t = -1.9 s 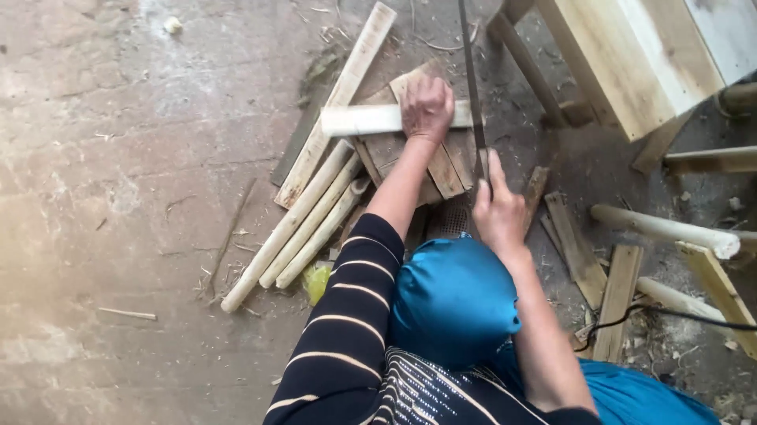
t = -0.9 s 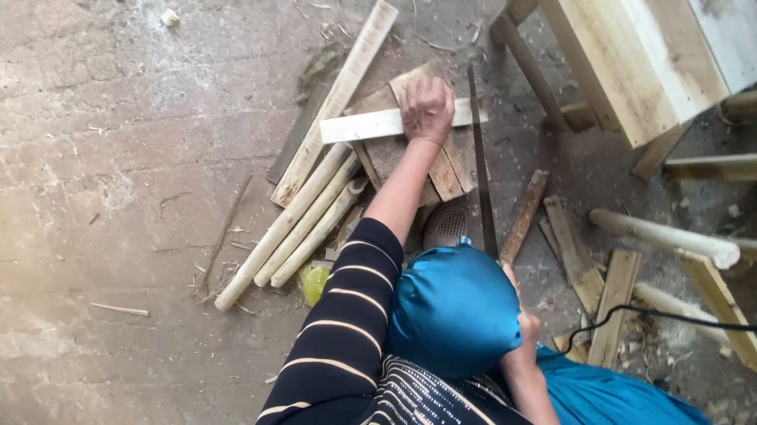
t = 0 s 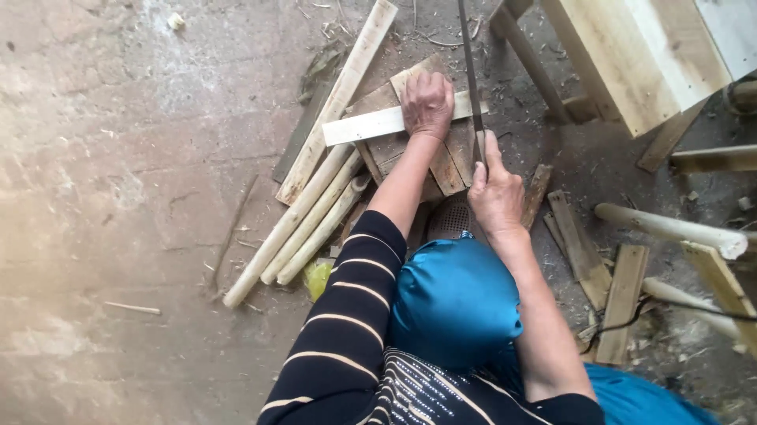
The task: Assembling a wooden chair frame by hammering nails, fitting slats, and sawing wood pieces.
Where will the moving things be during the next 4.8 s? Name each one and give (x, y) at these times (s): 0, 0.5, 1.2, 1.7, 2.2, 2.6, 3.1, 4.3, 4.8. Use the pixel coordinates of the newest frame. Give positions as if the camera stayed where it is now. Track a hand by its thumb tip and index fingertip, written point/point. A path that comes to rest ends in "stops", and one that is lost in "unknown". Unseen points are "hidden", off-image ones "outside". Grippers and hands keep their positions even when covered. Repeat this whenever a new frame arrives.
hand saw: (472, 80) (476, 122) (484, 145) (504, 153) (481, 154) (486, 177) (480, 94) (485, 115) (486, 133)
left hand: (445, 83)/(439, 87) (443, 84)/(439, 89) (430, 67)/(425, 72) (439, 71)/(429, 75) (443, 81)/(433, 88) (431, 79)/(429, 84) (437, 79)/(433, 86) (435, 101)/(447, 99) (458, 129)/(452, 100)
right hand: (477, 168)/(488, 130) (487, 212)/(498, 179) (508, 241)/(520, 207) (518, 267)/(534, 238) (499, 248)/(511, 218) (493, 280)/(500, 253) (484, 186)/(496, 152) (504, 221)/(518, 190) (503, 228)/(516, 197)

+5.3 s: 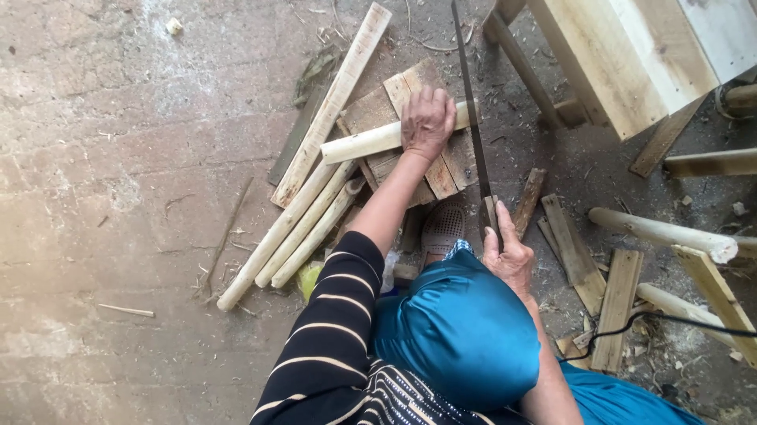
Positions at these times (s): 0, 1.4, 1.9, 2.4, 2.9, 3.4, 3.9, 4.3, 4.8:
hand saw: (475, 132) (473, 146) (471, 128) (468, 117) (463, 100) (463, 91) (464, 94) (476, 151) (478, 155)
right hand: (489, 228)/(502, 197) (483, 241)/(495, 208) (483, 227)/(494, 194) (481, 212)/(491, 178) (480, 192)/(488, 156) (478, 179)/(486, 144) (478, 186)/(487, 151) (486, 253)/(498, 217) (489, 252)/(503, 219)

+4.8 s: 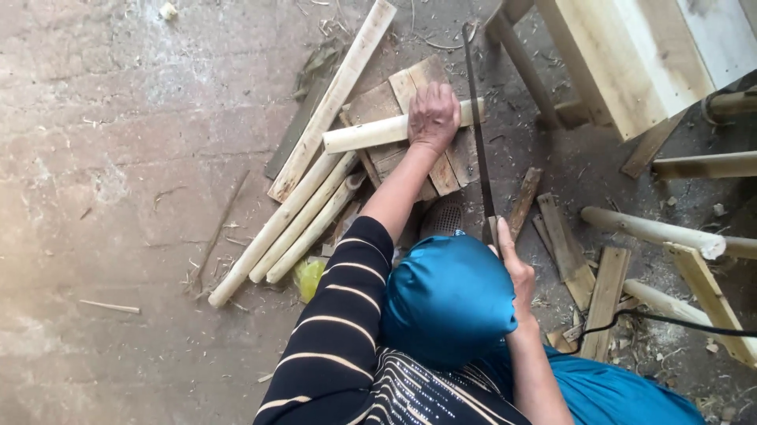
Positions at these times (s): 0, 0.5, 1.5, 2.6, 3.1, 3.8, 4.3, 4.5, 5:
hand saw: (480, 151) (478, 144) (475, 116) (476, 116) (483, 160) (482, 159) (481, 175) (484, 151) (485, 174)
left hand: (451, 96)/(447, 96) (451, 98)/(445, 97) (450, 98)/(446, 98) (453, 96)/(447, 98) (448, 87)/(442, 86) (450, 94)/(445, 93) (450, 96)/(446, 94) (444, 79)/(438, 79) (449, 95)/(444, 95)
right hand: (489, 246)/(504, 214) (488, 242)/(500, 212) (483, 212)/(495, 178) (489, 211)/(498, 181) (492, 262)/(507, 227) (490, 259)/(503, 223) (487, 274)/(502, 230) (498, 250)/(510, 214) (502, 282)/(516, 241)

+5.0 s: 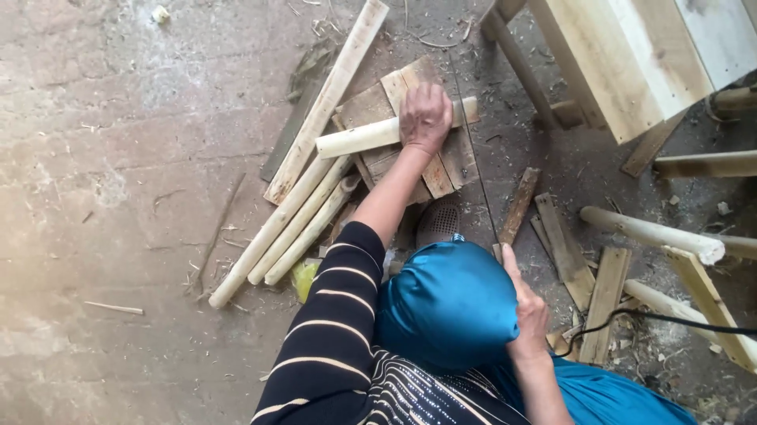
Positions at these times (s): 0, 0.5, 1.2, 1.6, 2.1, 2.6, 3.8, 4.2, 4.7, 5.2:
hand saw: (479, 177) (494, 175) (474, 164) (463, 98) (468, 132) (470, 159) (481, 168) (484, 182) (463, 91) (479, 196)
right hand: (497, 287)/(510, 245) (515, 268)/(529, 237) (475, 260)/(482, 240) (474, 194)/(486, 159) (476, 230)/(489, 198) (476, 257)/(489, 222) (492, 272)/(509, 234) (504, 286)/(516, 241) (477, 185)/(488, 149) (487, 303)/(499, 264)

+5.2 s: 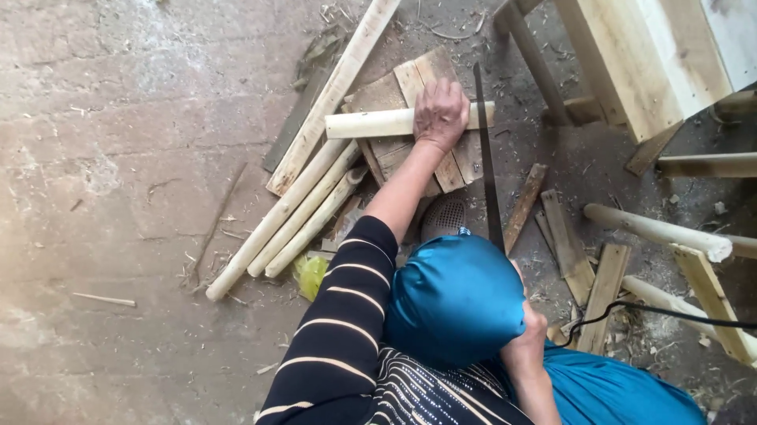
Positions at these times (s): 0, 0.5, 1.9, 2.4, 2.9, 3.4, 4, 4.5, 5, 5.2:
hand saw: (490, 189) (485, 105) (481, 84) (485, 107) (491, 96) (496, 113) (488, 125) (489, 183) (490, 173) (488, 164)
right hand: (496, 295)/(510, 257) (488, 201)/(504, 166) (491, 177)/(504, 142) (493, 202)/(506, 165) (493, 189)/(508, 155) (503, 211)/(518, 177) (494, 227)/(509, 193) (486, 282)/(503, 247) (488, 282)/(508, 243) (488, 262)/(504, 226)

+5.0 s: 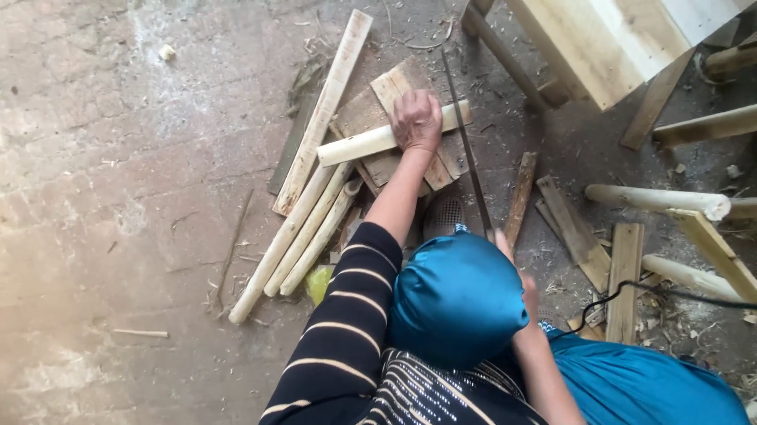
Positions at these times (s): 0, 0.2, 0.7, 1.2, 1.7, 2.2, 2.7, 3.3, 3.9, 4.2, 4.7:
hand saw: (471, 165) (470, 158) (474, 179) (463, 129) (454, 82) (448, 99) (476, 123) (469, 126) (472, 141) (471, 138) (472, 144)
left hand: (430, 99)/(426, 102) (430, 100)/(427, 100) (430, 100)/(427, 99) (431, 99)/(426, 99) (434, 97)/(430, 99) (435, 101)/(431, 105) (444, 143)/(441, 118) (437, 127)/(438, 122) (442, 125)/(439, 121) (439, 106)/(433, 107) (435, 102)/(431, 104)
right hand: (486, 270)/(498, 229) (485, 252)/(495, 214) (487, 282)/(489, 258) (476, 217)/(487, 181) (473, 170)/(479, 136) (476, 184)/(478, 149) (501, 219)/(510, 188) (493, 223)/(503, 191) (492, 234)/(503, 201) (492, 230)/(501, 198) (489, 241)/(500, 209)

